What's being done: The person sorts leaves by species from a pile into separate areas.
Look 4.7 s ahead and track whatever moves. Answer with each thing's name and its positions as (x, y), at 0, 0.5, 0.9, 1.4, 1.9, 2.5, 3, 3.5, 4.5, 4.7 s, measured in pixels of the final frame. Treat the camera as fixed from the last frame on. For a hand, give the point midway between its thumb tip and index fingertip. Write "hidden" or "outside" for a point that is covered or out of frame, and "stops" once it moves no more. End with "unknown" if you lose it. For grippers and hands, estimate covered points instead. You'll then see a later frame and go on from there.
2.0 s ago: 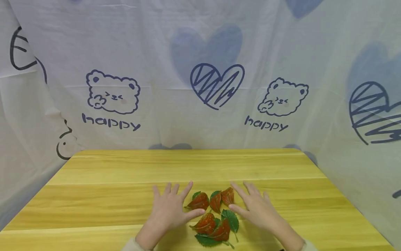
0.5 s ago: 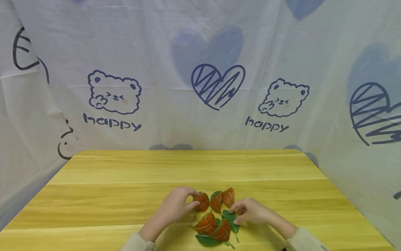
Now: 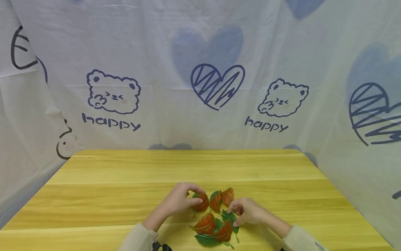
red-orange leaf: (215, 203) (215, 203) (215, 203) (215, 203) (216, 204) (214, 205) (215, 205) (213, 191) (187, 173) (181, 173)
left hand: (203, 193) (210, 190) (215, 190) (215, 195) (216, 194) (214, 199) (212, 200) (214, 185) (190, 172) (183, 170)

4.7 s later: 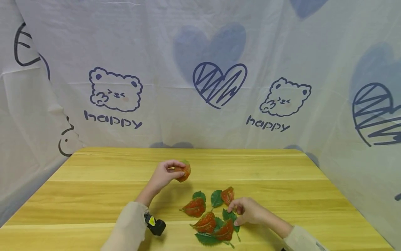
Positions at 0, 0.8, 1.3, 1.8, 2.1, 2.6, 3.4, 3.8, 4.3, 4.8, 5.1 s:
red-orange leaf: (183, 172) (149, 176) (140, 184) (139, 188) stops
left hand: (185, 168) (154, 170) (145, 178) (143, 182) (142, 181) (144, 179) (141, 171) (148, 168) (162, 172) (174, 178) (183, 184)

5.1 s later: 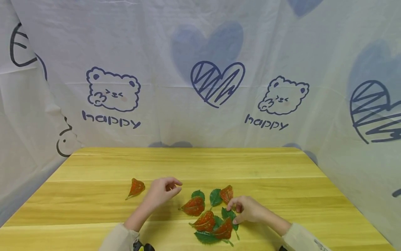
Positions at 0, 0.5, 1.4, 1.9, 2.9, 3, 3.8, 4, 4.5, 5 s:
green leaf: (229, 217) (229, 217) (229, 217) (229, 217) (233, 218) (233, 217) (240, 211) (244, 207) (250, 196) (250, 188)
left hand: (182, 183) (196, 194) (206, 214) (205, 217) (201, 219) stops
right hand: (227, 213) (227, 213) (227, 213) (227, 213) (229, 213) (229, 214) (235, 207) (239, 202) (245, 191) (246, 183)

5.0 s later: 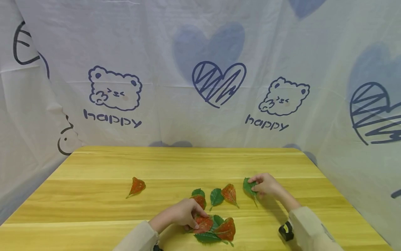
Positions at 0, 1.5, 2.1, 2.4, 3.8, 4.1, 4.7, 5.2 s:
left hand: (202, 218) (202, 218) (202, 218) (202, 218) (203, 217) (203, 217) (205, 207) (210, 193)
right hand: (246, 183) (243, 182) (242, 191) (239, 197) (224, 220) (222, 221) stops

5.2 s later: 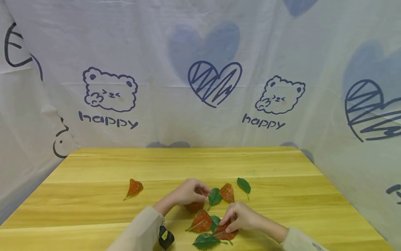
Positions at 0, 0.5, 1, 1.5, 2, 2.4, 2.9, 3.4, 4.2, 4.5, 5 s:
red-orange leaf: (227, 193) (227, 193) (227, 193) (227, 193) (227, 193) (226, 194) (230, 194) (226, 183) (220, 168) (212, 167) (200, 170)
left hand: (208, 193) (215, 184) (221, 183) (225, 183) (226, 185) (224, 187) (222, 190) (223, 180) (217, 164) (211, 165) (200, 166)

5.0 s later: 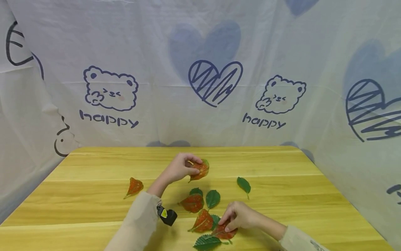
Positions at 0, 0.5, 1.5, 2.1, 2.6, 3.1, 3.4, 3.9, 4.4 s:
red-orange leaf: (200, 169) (185, 173) (152, 181) (147, 185) (147, 185) (146, 186) (146, 186) (146, 186) hidden
left hand: (200, 166) (185, 168) (157, 175) (151, 179) (151, 178) (148, 174) (149, 171) (160, 170) (175, 178)

